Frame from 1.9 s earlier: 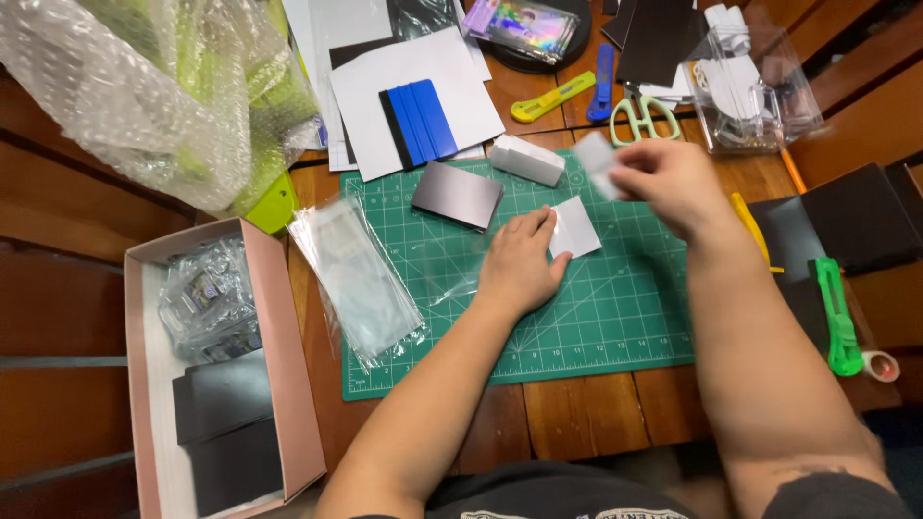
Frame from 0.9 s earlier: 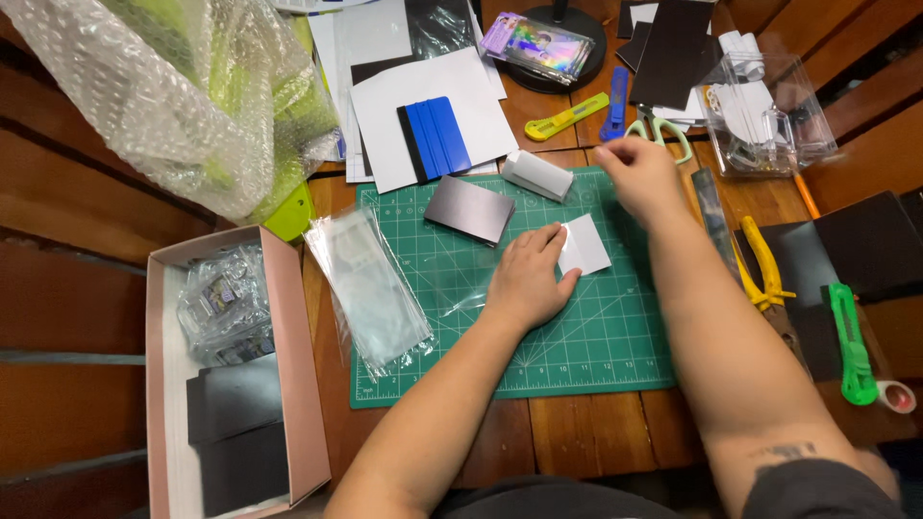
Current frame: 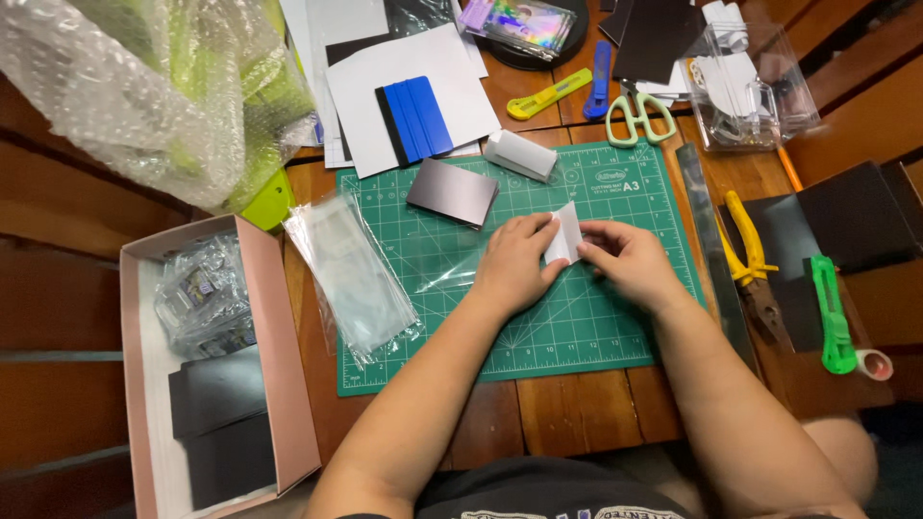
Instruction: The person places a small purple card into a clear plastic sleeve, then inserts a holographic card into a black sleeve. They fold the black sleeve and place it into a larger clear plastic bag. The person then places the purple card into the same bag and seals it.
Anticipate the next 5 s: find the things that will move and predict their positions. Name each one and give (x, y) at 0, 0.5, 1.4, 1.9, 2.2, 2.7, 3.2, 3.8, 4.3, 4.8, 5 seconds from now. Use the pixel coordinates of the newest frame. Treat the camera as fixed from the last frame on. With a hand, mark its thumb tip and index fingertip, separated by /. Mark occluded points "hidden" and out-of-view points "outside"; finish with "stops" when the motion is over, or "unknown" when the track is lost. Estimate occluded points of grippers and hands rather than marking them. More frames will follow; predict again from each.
left hand: (563, 263)/(557, 224) (564, 264)/(551, 235) (534, 250)/(529, 245) (535, 249)/(530, 246) (534, 249)/(531, 245) (534, 248)/(533, 242) (534, 249)/(533, 241) (535, 249)/(534, 241) (555, 258)/(553, 230) (560, 263)/(548, 220) (560, 266)/(547, 225)
right hand: (578, 247)/(576, 224) (571, 240)/(568, 222) (557, 242)/(552, 235) (555, 244)/(551, 234) (556, 244)/(550, 234) (563, 236)/(555, 228) stops

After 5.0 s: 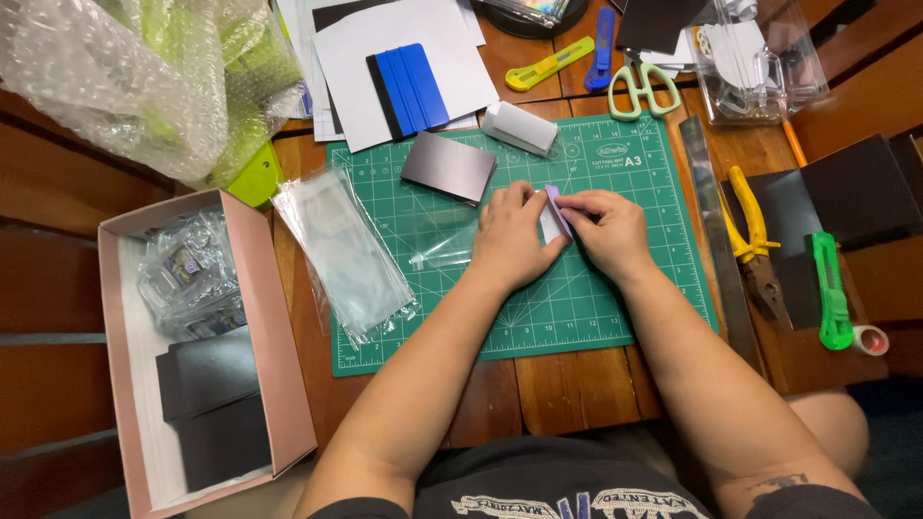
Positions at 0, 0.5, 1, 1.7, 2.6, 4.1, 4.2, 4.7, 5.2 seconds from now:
left hand: (560, 243)/(546, 200) (539, 231)/(533, 197) (536, 223)/(534, 213) (537, 225)/(532, 212) (536, 227)/(529, 210) (538, 228)/(542, 200) (538, 228)/(543, 201) (552, 241)/(542, 197) (552, 241)/(541, 196)
right hand: (564, 212)/(558, 201) (561, 211)/(555, 201) (558, 211)/(552, 204) (555, 213)/(552, 206) (553, 214)/(550, 206) (553, 215)/(549, 207) (553, 216)/(550, 208) (561, 223)/(562, 213) (555, 190)/(571, 186)

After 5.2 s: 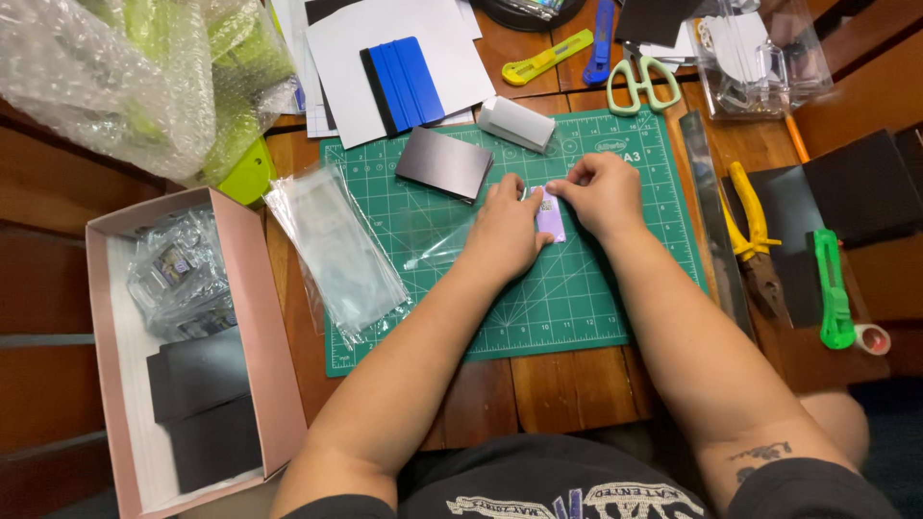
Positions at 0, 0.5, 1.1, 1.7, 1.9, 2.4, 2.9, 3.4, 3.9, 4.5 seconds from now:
small purple and white folding card: (549, 215) (549, 213) (552, 212) (551, 218) (549, 213) (548, 216) (542, 214) (548, 214) (554, 215) (555, 190)
clear plastic sleeve: (457, 241) (457, 236) (458, 236) (457, 240) (456, 237) (454, 239) (451, 240) (455, 237) (451, 237) (534, 271)
left hand: (549, 240)/(538, 194) (549, 239)/(537, 189) (554, 238)/(539, 188) (550, 240)/(538, 190) (552, 239)/(538, 190) (549, 238)/(531, 188) (541, 242)/(527, 179) (537, 226)/(528, 188) (550, 238)/(545, 181) (546, 186)/(535, 175)
right hand: (552, 188)/(569, 183) (550, 183)/(572, 183) (572, 252)/(578, 221) (564, 216)/(550, 197) (564, 243)/(551, 223) (557, 206)/(542, 185) (547, 226)/(536, 199) (567, 282)/(553, 260) (572, 238)/(583, 209) (567, 194)/(573, 185)

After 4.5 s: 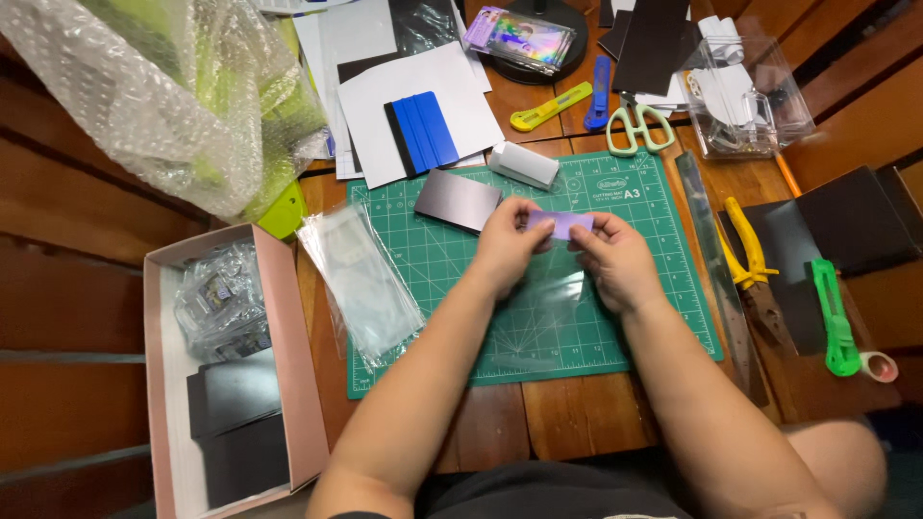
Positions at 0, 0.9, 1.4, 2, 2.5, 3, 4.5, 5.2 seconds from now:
small purple and white folding card: (560, 225) (539, 227) (535, 231) (530, 226) (489, 258) (452, 270) (440, 288) (439, 284)
clear plastic sleeve: (542, 300) (547, 303) (562, 303) (590, 214) (552, 266) (521, 261) (529, 280) (529, 281)
holographic card with dark back: (457, 199) (457, 199) (457, 199) (457, 199) (457, 199) (457, 199) (441, 198) (522, 148)
left hand: (552, 221)/(541, 212) (528, 219)/(526, 219) (516, 218)/(520, 222) (515, 205)/(548, 213) (508, 245)/(520, 232) (458, 239)/(455, 235) (535, 264)/(520, 266) (540, 254)/(540, 250)
right hand: (571, 228)/(577, 220) (534, 222)/(540, 221) (548, 211)/(548, 215) (524, 265)/(524, 245) (561, 284)/(565, 268) (575, 238)/(577, 231) (466, 228)/(467, 207) (530, 182)/(536, 158)

